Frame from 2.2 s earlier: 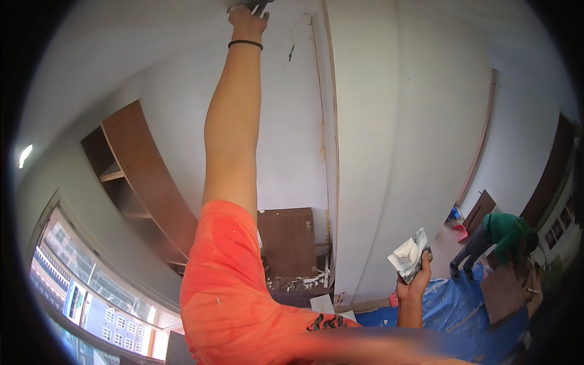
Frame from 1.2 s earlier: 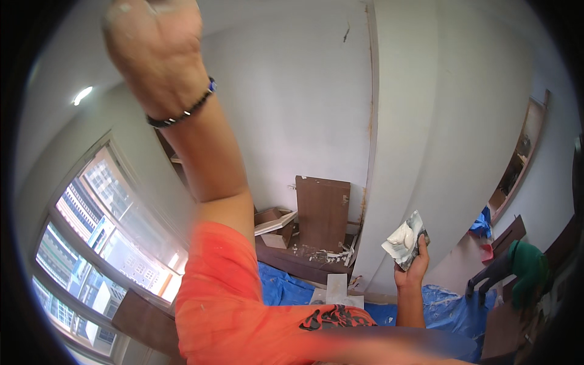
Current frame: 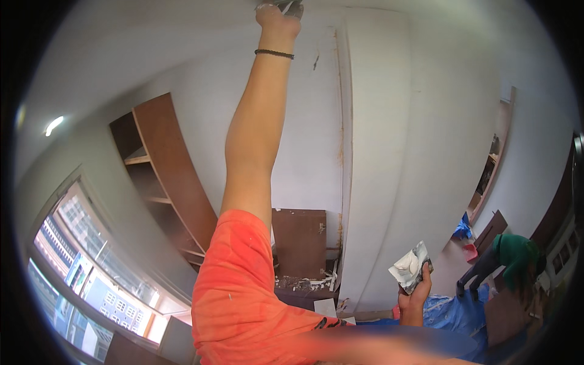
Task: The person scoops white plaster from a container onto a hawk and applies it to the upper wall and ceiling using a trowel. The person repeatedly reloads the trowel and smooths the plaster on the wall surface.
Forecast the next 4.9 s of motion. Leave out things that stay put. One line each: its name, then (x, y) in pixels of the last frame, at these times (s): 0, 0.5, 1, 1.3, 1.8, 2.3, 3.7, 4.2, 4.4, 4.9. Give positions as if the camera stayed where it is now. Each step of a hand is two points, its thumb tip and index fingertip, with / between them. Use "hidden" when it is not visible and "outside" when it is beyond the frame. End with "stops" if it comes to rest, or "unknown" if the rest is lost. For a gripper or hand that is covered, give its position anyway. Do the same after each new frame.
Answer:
flat metal plastering trowel blade: (285, 7) (276, 26) (268, 44) (279, 24) (287, 12) hidden (304, 24) (298, 22) (303, 36) (334, 136)

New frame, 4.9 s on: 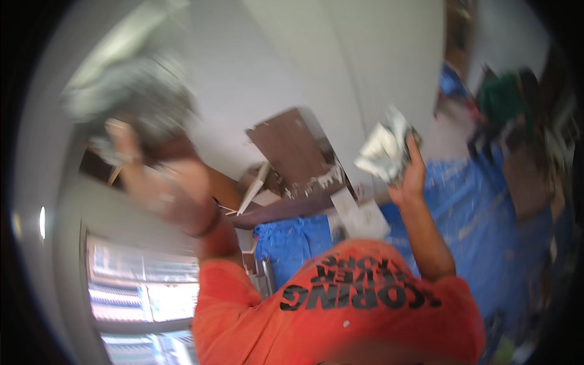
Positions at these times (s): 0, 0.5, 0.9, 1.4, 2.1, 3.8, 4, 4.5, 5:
flat metal plastering trowel blade: (135, 82) (343, 196) (349, 196) (390, 218) (366, 190) (378, 194) (363, 182) (232, 62) hidden
metal hawk plate with white plaster: (387, 148) (406, 160) (381, 171) (408, 172) (429, 162) (418, 167) (421, 158) (434, 151) (438, 153)
left hand: (122, 138)/(119, 96) (328, 192)/(331, 178) (336, 181)/(338, 173) (376, 243)/(393, 241) (351, 190)/(349, 179) (361, 204)/(393, 198) (352, 190)/(376, 179) (210, 71)/(219, 54) outside
right hand: (411, 137)/(393, 126) (436, 156)/(418, 139) (398, 162)/(380, 159) (421, 173)/(399, 166) (450, 161)/(441, 150) (434, 161)/(420, 151) (446, 150)/(437, 141) (457, 147)/(449, 135) (462, 152)/(457, 139)

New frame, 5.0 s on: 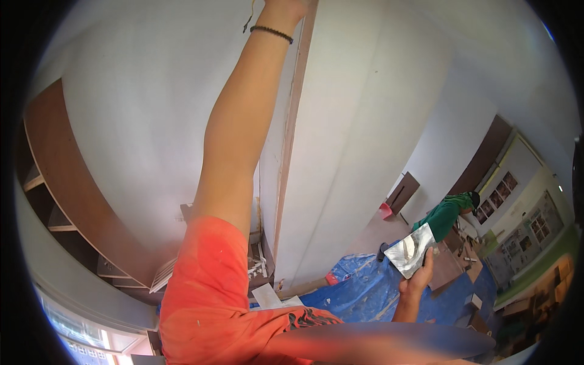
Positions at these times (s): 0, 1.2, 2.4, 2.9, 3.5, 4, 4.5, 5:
flat metal plastering trowel blade: hidden hidden hidden hidden hidden hidden outside (359, 225)
metal hawk plate with white plaster: (411, 251) (409, 250) (410, 252) (410, 253) (409, 252) (410, 254) (392, 242) (380, 231)
left hand: outside outside outside outside outside outside outside (335, 237)/(374, 234)
right hand: (431, 249)/(424, 241) (431, 251)/(424, 242) (432, 253)/(424, 244) (432, 253)/(425, 244) (431, 252)/(424, 244) (432, 254)/(425, 245) (413, 240)/(404, 231) (395, 225)/(383, 217)

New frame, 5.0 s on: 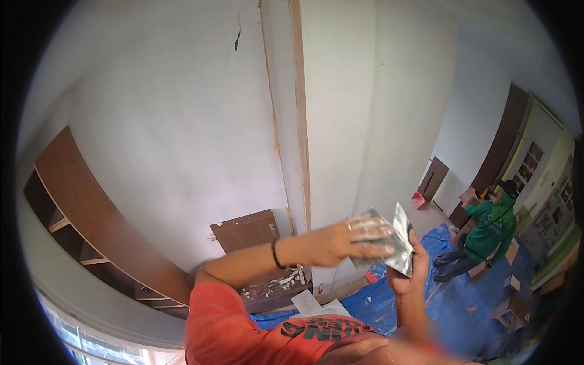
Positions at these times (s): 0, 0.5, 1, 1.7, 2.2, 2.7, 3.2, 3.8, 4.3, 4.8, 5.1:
flat metal plastering trowel blade: (374, 239) hidden hidden (356, 172) outside hidden hidden hidden hidden (232, 17) (265, 63)
metal hawk plate with white plaster: (401, 239) (434, 249) (442, 254) (430, 254) (432, 257) (445, 260) (447, 262) (444, 260) (445, 260) (440, 259) (440, 257)
left hand: (352, 252)/(390, 248) outside outside (332, 175)/(332, 150) outside outside outside outside outside (224, 17)/(221, 6) outside
right hand: (415, 231)/(402, 224) (448, 243)/(441, 235) (456, 250)/(450, 242) (447, 249)/(439, 240) (449, 250)/(439, 241) (461, 257)/(455, 247) (462, 259)/(457, 249) (460, 258)/(455, 249) (460, 258)/(456, 249) (456, 254)/(449, 245) (457, 251)/(448, 242)

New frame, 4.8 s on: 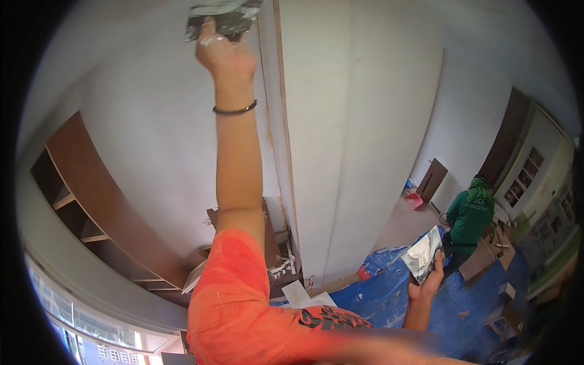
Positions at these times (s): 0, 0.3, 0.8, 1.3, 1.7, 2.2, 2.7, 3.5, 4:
flat metal plastering trowel blade: (224, 17) (249, 58) (305, 156) (349, 240) (368, 273) (402, 291) (393, 280) (365, 232) (310, 11)
metal hawk plate with white plaster: (422, 255) (423, 253) (426, 256) (418, 244) (413, 251) (409, 262) (422, 264) (450, 259) (478, 291)
left hand: (216, 18)/(215, 7) outside outside (336, 231)/(337, 218) (362, 262)/(363, 256) (392, 307)/(408, 300) (376, 288)/(402, 276) (360, 231)/(359, 219) (309, 0)/outside
right hand: (440, 251)/(433, 242) (440, 248)/(432, 238) (442, 253)/(436, 243) (440, 245)/(430, 232) (431, 251)/(417, 240) (421, 264)/(407, 258) (437, 262)/(427, 254) (471, 261)/(466, 252) (494, 292)/(492, 285)

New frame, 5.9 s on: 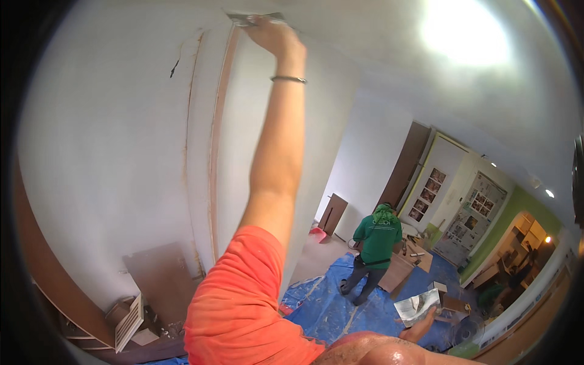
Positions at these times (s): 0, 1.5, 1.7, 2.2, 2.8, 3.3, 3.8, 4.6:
flat metal plastering trowel blade: (253, 18) (288, 12) (261, 21) (259, 4) (267, 11) (260, 11) (265, 6) (400, 41)
left hand: (257, 15)/(247, 13) (302, 16)/(286, 4) (269, 20)/(256, 14) (270, 6)/outside (269, 4)/outside (266, 6)/(253, 4) (271, 3)/outside (396, 33)/(373, 12)
right hand: (436, 307)/(431, 303) (430, 303)/(425, 298) (431, 304)/(425, 300) (432, 307)/(426, 303) (431, 310)/(425, 306) (431, 310)/(425, 307) (431, 311)/(426, 308) (427, 315)/(423, 311)

